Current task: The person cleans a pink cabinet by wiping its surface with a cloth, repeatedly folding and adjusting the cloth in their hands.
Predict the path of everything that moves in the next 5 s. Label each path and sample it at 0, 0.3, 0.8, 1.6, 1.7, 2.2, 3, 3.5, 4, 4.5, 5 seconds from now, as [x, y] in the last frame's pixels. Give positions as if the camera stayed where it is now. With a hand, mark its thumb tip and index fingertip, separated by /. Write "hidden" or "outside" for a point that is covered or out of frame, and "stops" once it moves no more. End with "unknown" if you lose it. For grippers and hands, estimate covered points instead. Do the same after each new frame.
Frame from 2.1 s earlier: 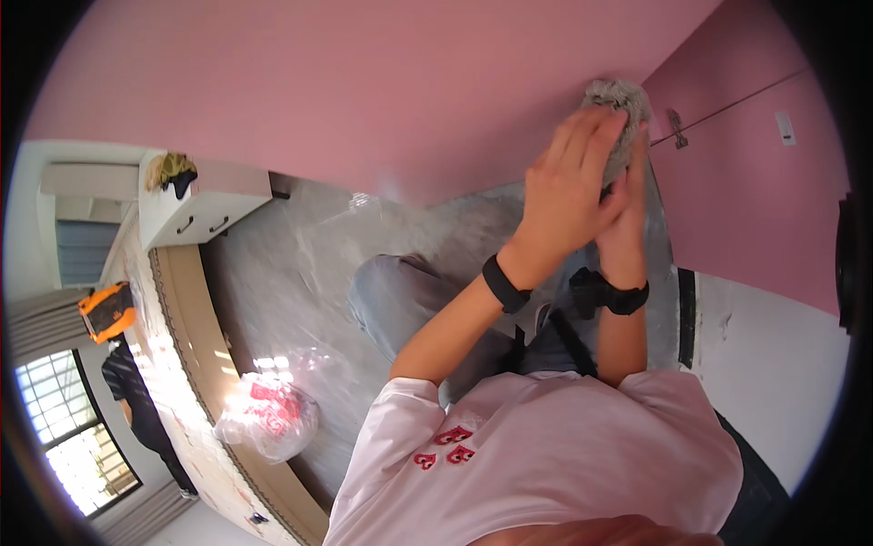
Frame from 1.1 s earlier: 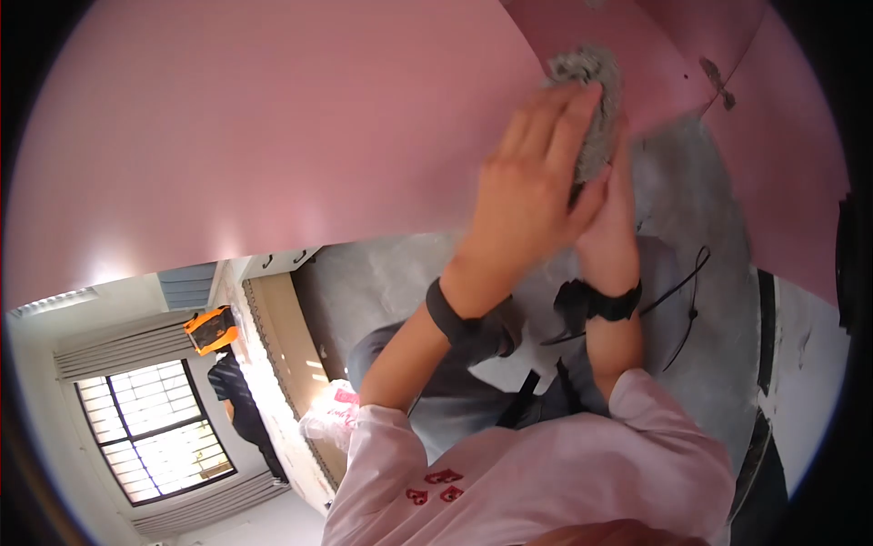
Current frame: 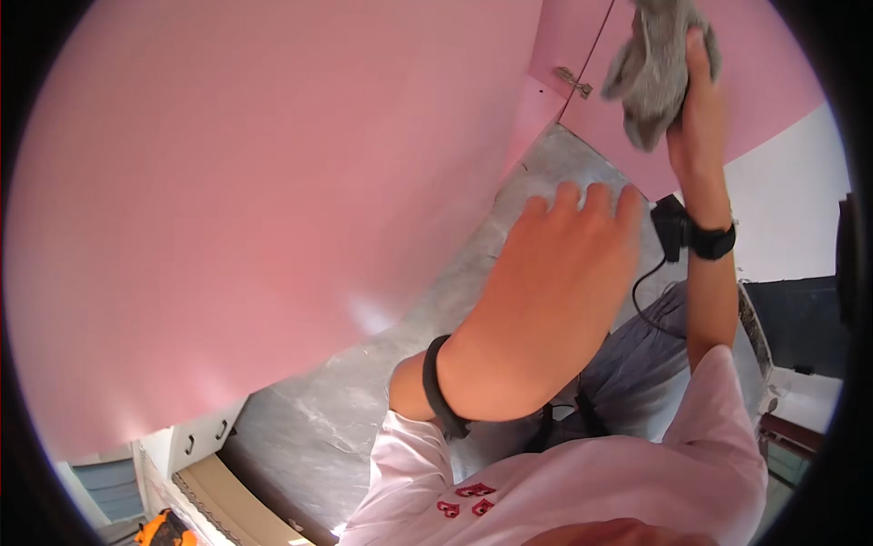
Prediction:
gray cleaning cloth: [657, 66] [588, 138] [508, 162] [401, 273] [349, 327] [330, 368] [530, 151] [520, 158] [471, 204] [413, 267] [354, 336]
left hand: [588, 258]/[608, 211] [585, 238]/[578, 195] [543, 264]/[521, 219] [427, 397]/[383, 376] [391, 414]/[345, 405] [388, 396]/[354, 422] [548, 185]/[515, 132] [552, 204]/[517, 157] [496, 287]/[464, 238] [444, 363]/[409, 326] [394, 416]/[363, 387]
right hand: [693, 34]/[654, 22] [598, 107]/[577, 99] [529, 131]/[485, 143] [442, 244]/[414, 232] [398, 305]/[374, 284] [353, 385]/[322, 355] [534, 195]/[525, 158] [542, 189]/[528, 157] [514, 242]/[482, 210] [460, 300]/[442, 251] [401, 367]/[377, 305]

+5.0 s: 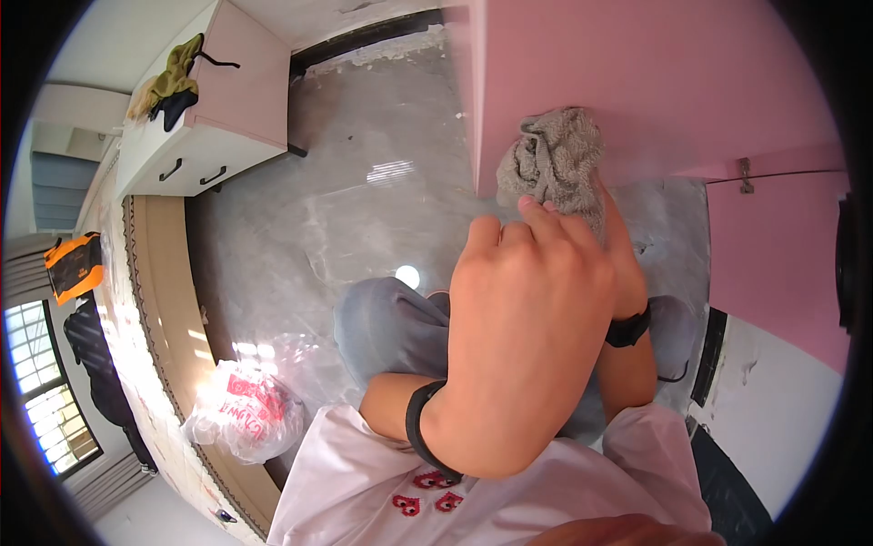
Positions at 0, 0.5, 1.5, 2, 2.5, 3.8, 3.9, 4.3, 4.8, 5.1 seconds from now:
gray cleaning cloth: [557, 164] [488, 181] [715, 183] [736, 190] [700, 178] [491, 186] [494, 186] [572, 178] [674, 179] [725, 177]
left hand: [555, 275]/[547, 218] [550, 259]/[502, 268] [710, 236]/[718, 193] [732, 235]/[746, 189] [709, 237]/[695, 216] [564, 252]/[523, 271] [563, 253]/[520, 274] [637, 244]/[605, 247] [709, 256]/[687, 232] [733, 250]/[734, 193]
right hand: [557, 233]/[565, 162] [525, 258]/[499, 164] [719, 175]/[691, 149] [731, 187]/[717, 166] [720, 196]/[696, 171] [536, 242]/[508, 159] [537, 236]/[499, 158] [604, 225]/[577, 163] [673, 220]/[667, 170] [710, 224]/[722, 189]

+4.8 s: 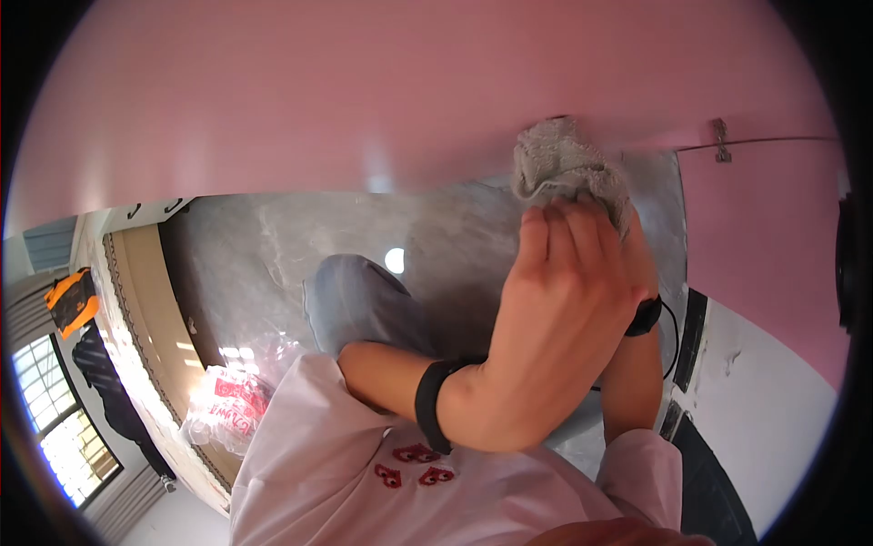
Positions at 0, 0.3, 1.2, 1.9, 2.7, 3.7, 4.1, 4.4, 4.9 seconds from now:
gray cleaning cloth: [567, 169] [663, 154] [512, 167] [304, 228] [542, 167] [566, 167] [418, 189] [333, 221] [437, 202]
left hand: [618, 270]/[581, 240] [670, 254]/[669, 178] [496, 284]/[497, 215] [348, 311]/[347, 303] [564, 264]/[566, 247] [564, 251]/[574, 211] [443, 291]/[445, 273] [385, 292]/[376, 260] [485, 273]/[455, 247]
right hand: [569, 222]/[567, 155] [646, 216]/[666, 167] [529, 231]/[532, 173] [335, 271]/[320, 206] [544, 238]/[541, 201] [566, 231]/[550, 189] [459, 246]/[432, 212] [375, 253]/[356, 213] [451, 243]/[437, 205]

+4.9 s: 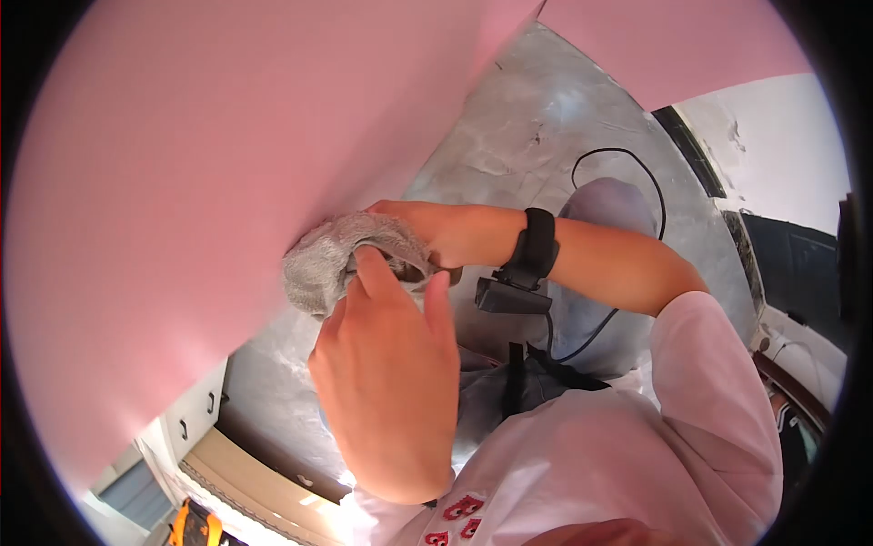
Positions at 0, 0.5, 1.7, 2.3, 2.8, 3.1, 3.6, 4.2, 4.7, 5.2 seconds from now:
gray cleaning cloth: [349, 259] [440, 104] [387, 176] [293, 331] [325, 251] [431, 105] [482, 68] [334, 259] [322, 292] [465, 89]
left hand: [429, 283]/[382, 287] [524, 129]/[479, 113] [493, 233]/[395, 195] [395, 350]/[346, 352] [439, 244]/[378, 270] [557, 136]/[483, 118] [588, 106]/[519, 60] [423, 290]/[356, 268] [398, 305]/[363, 303] [531, 135]/[495, 87]
right hand: [397, 276]/[361, 257] [479, 168]/[458, 155] [426, 255]/[390, 236] [369, 355]/[328, 319] [410, 290]/[369, 260] [482, 203]/[451, 163] [517, 148]/[492, 109] [402, 292]/[359, 269] [373, 322]/[330, 287] [498, 152]/[469, 113]

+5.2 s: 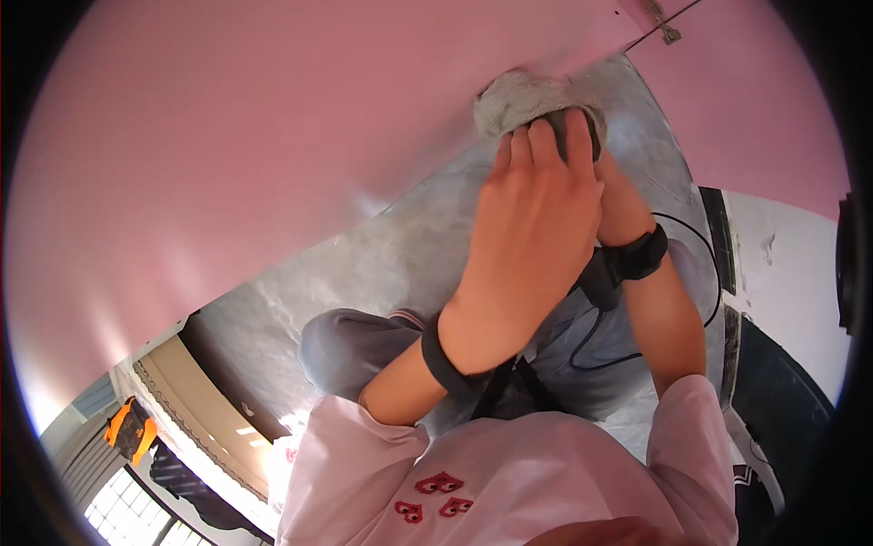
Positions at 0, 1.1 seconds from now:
gray cleaning cloth: [535, 106] [417, 192]
left hand: [583, 182]/[567, 120] [473, 263]/[435, 218]
right hand: [542, 180]/[529, 129] [459, 216]/[424, 189]

